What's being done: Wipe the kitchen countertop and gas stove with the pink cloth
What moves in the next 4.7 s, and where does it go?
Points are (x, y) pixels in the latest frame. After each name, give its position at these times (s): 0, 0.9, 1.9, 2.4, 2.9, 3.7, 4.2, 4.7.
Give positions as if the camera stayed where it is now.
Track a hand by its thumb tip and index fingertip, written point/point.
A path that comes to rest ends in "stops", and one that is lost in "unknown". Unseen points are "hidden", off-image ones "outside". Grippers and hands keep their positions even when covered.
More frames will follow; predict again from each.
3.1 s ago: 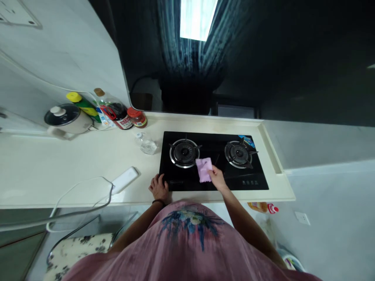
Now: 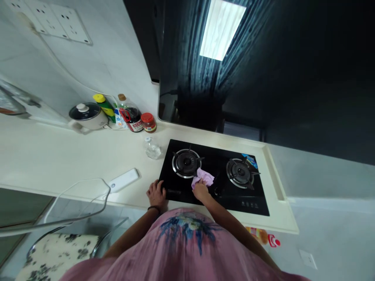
pink cloth: (203, 178) (177, 184) (167, 160) (169, 154) (170, 150) (172, 188) (191, 193) (189, 189)
left hand: (162, 189)/(163, 181) (175, 192)/(182, 186) (167, 167)/(170, 159) unknown
right hand: (193, 191)/(195, 185) (204, 213)/(202, 209) unknown

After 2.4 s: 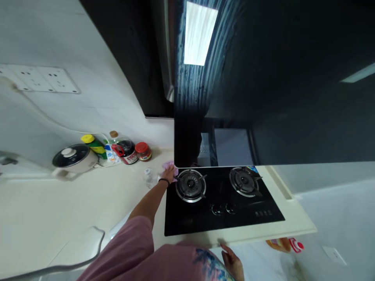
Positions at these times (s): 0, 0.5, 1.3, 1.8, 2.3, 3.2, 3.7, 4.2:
pink cloth: (169, 179) (169, 174) (180, 217) (202, 217) (199, 213) (203, 210) (213, 211) (222, 212)

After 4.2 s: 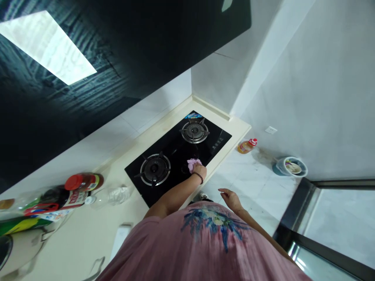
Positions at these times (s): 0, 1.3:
pink cloth: (194, 165) (147, 201)
left hand: (203, 169)/(202, 165) (158, 207)/(154, 198)

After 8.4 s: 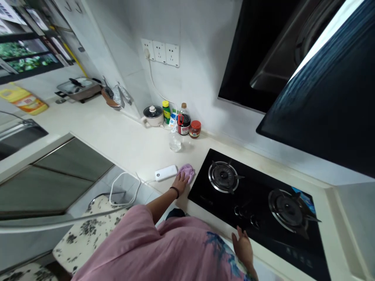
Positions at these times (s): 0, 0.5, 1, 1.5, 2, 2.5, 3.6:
pink cloth: (187, 173) (176, 164) stops
white power bank: (166, 173) (158, 169) (153, 169) stops
clear plastic bottle: (175, 142) (175, 142) (175, 142) (178, 138) (187, 149) stops
left hand: (183, 186)/(190, 177) (170, 176)/(177, 169) (172, 168)/(170, 156) (180, 145)/(175, 134) (180, 154)/(186, 145) (180, 154)/(187, 145) (178, 152)/(186, 145)

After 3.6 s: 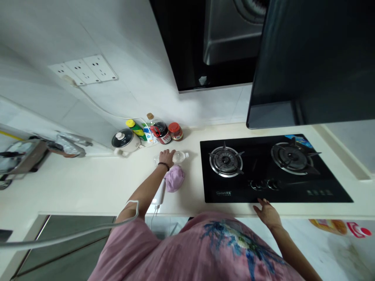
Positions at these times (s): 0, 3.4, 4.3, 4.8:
pink cloth: (175, 178) (204, 144) (200, 165) (199, 151)
clear plastic bottle: (177, 157) (158, 157) stops
left hand: (171, 163)/(175, 152) (212, 154)/(210, 149) (202, 173)/(206, 166) unknown

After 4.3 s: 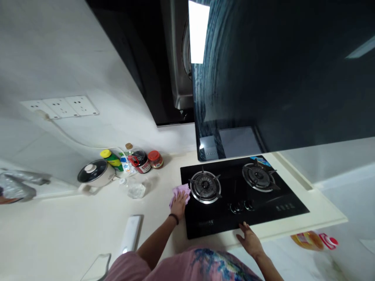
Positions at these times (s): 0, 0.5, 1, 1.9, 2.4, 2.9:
pink cloth: (181, 194) (179, 177) (177, 163) (192, 215) (184, 220) (176, 227)

